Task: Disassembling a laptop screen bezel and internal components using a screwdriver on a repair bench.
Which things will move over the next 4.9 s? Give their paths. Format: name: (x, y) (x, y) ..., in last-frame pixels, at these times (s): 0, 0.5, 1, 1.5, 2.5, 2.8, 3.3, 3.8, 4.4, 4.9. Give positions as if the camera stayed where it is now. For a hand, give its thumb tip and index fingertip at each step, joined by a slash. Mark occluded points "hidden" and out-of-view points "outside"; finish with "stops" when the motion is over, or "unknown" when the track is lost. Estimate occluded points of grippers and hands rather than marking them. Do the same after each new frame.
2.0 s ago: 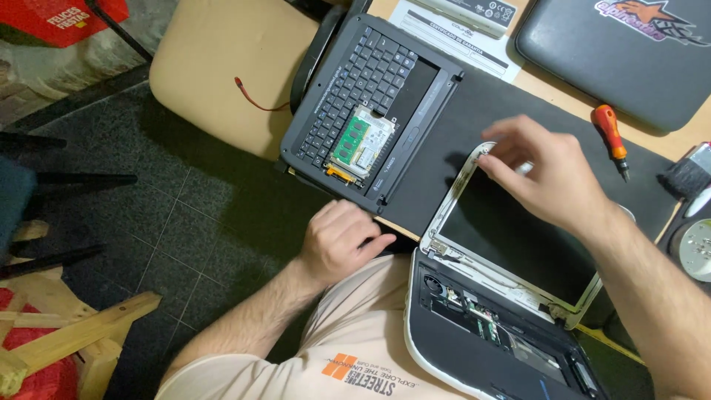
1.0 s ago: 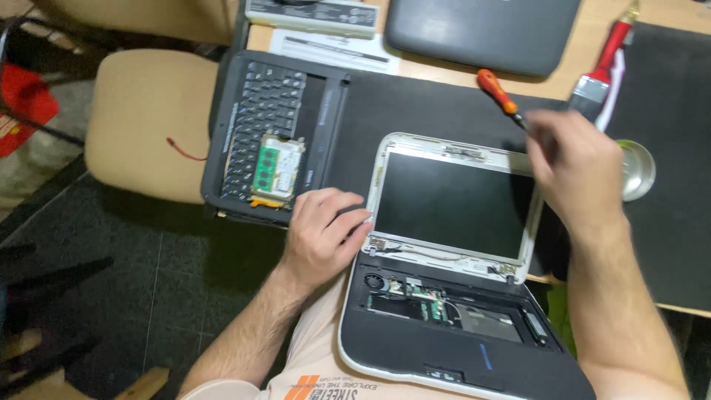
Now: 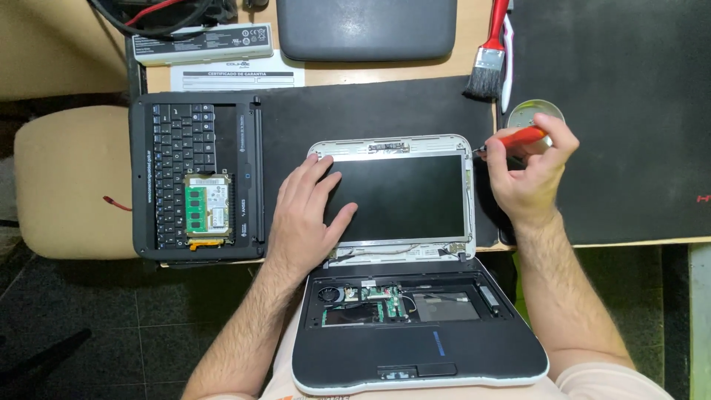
orange and red screwdriver: (511, 140) (500, 141) (495, 145) (526, 137) (501, 147) (496, 145) (492, 138) (501, 133) (597, 112) (607, 116)
left hand: (354, 203)/(339, 176) (357, 203)/(341, 177) (355, 211)/(339, 178) (351, 206)/(336, 175) (353, 206)/(338, 177) (353, 205)/(338, 177) (353, 205)/(338, 177) (352, 205)/(337, 177) (350, 205)/(337, 176) (316, 197)/(316, 185)
right hand: (492, 136)/(539, 111) (481, 141)/(518, 119) (514, 146)/(504, 113) (519, 125)/(519, 125) (488, 141)/(495, 108) (487, 150)/(513, 129) (503, 129)/(496, 120) (503, 130)/(498, 114) (571, 110)/(581, 99) (589, 108)/(587, 108)

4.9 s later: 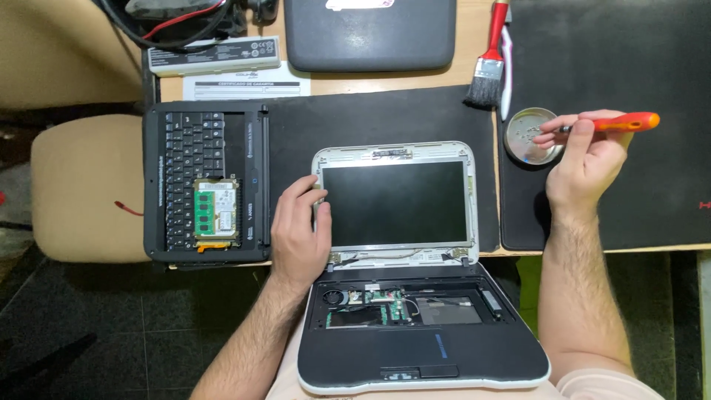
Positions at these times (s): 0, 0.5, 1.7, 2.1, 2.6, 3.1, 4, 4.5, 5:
orange and red screwdriver: (605, 124) (385, 144) (335, 154) (322, 161) (326, 156) (329, 151) (331, 151) (325, 155) (339, 145)
left hand: (321, 203)/(322, 191) (327, 201)/(334, 186) (334, 201)/(336, 186) stops
right hand: (588, 116)/(586, 116) (372, 162)/(374, 116) (331, 162)/(320, 134) (326, 148)/(303, 142) (334, 137)/(313, 151) (336, 139)/(319, 128) (326, 150)/(327, 139) (331, 144)/(304, 135) (338, 137)/(324, 138)

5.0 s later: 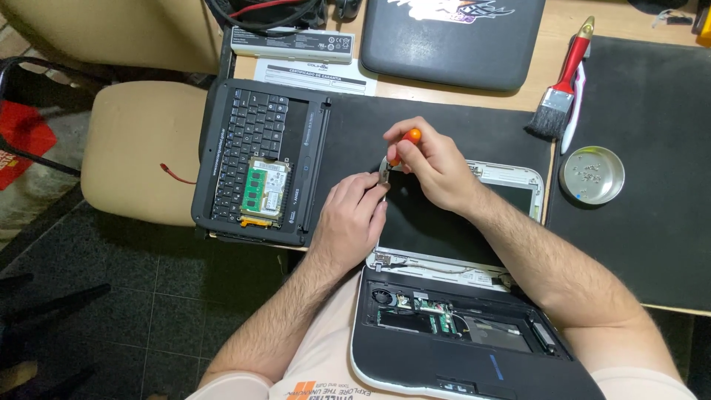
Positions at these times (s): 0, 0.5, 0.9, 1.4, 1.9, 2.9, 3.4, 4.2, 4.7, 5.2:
orange and red screwdriver: (401, 148) (452, 148) (662, 170) (671, 206) (584, 268) (561, 281) (561, 276) (566, 274) (569, 281) (565, 280)
right hand: (403, 140)/(387, 138) (460, 137)/(443, 139) (624, 159)/(619, 164) (633, 190)/(638, 193) (555, 263)/(558, 261) (543, 285)/(549, 271) (559, 283)/(590, 274) (599, 277)/(562, 269) (581, 290)/(589, 282) (577, 287)/(568, 278)

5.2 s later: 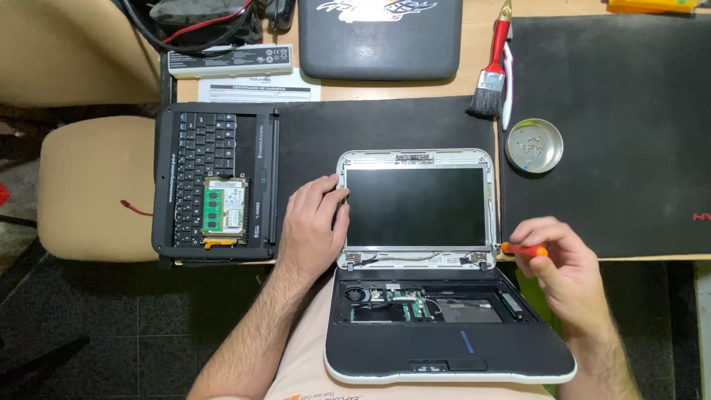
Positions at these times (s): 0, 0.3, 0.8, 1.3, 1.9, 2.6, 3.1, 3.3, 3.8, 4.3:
orange and red screwdriver: (522, 250) (526, 248) (521, 242) (526, 241) (537, 238) (587, 156) (597, 167) (578, 172) (422, 192) (352, 217)
left hand: (343, 205)/(345, 191) (344, 205)/(345, 191) (344, 205)/(345, 190) (343, 205)/(346, 190) (344, 205)/(345, 193) (343, 205)/(346, 191) (342, 205)/(345, 190) (337, 211)/(345, 192) (341, 243)/(347, 194) (343, 255)/(346, 189)
right hand: (533, 255)/(525, 248) (528, 251)/(540, 246) (539, 244)/(517, 237) (511, 247)/(533, 219) (523, 236)/(553, 209) (563, 144)/(560, 146) (577, 150)/(582, 154) (551, 157)/(558, 160) (407, 201)/(397, 196) (347, 231)/(342, 201)

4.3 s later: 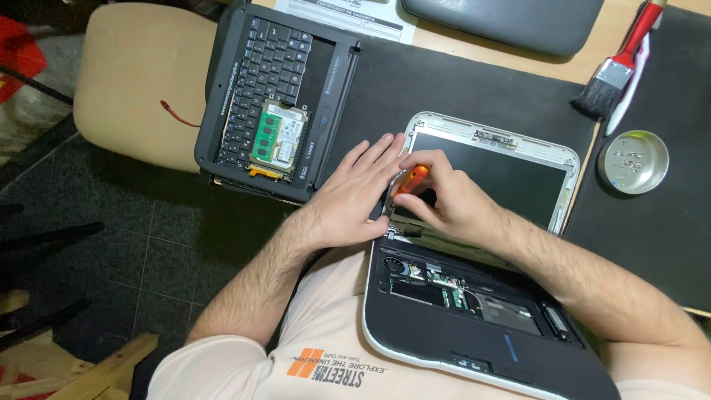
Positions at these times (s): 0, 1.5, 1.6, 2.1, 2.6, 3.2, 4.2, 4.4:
orange and red screwdriver: (410, 183) (399, 220) (396, 219) (393, 218) (393, 214) (402, 199) (710, 144) outside
left hand: (383, 218)/(411, 151) (389, 225)/(408, 159) (390, 226)/(408, 159) (390, 222)/(406, 158) (386, 223)/(410, 156) (383, 221)/(409, 156) (386, 211)/(412, 155) (408, 190)/(408, 144)
right hand: (400, 196)/(404, 163) (384, 246)/(388, 215) (385, 231)/(386, 213) (392, 217)/(379, 223) (394, 215)/(378, 208) (388, 210)/(376, 195) (663, 134)/(683, 135) (700, 139)/outside

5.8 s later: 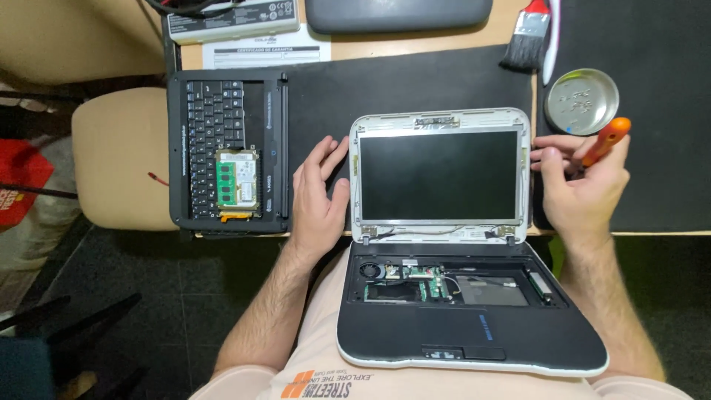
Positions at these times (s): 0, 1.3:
orange and red screwdriver: (600, 146) (609, 160)
right hand: (552, 145)/(574, 148) (530, 177)/(570, 181)

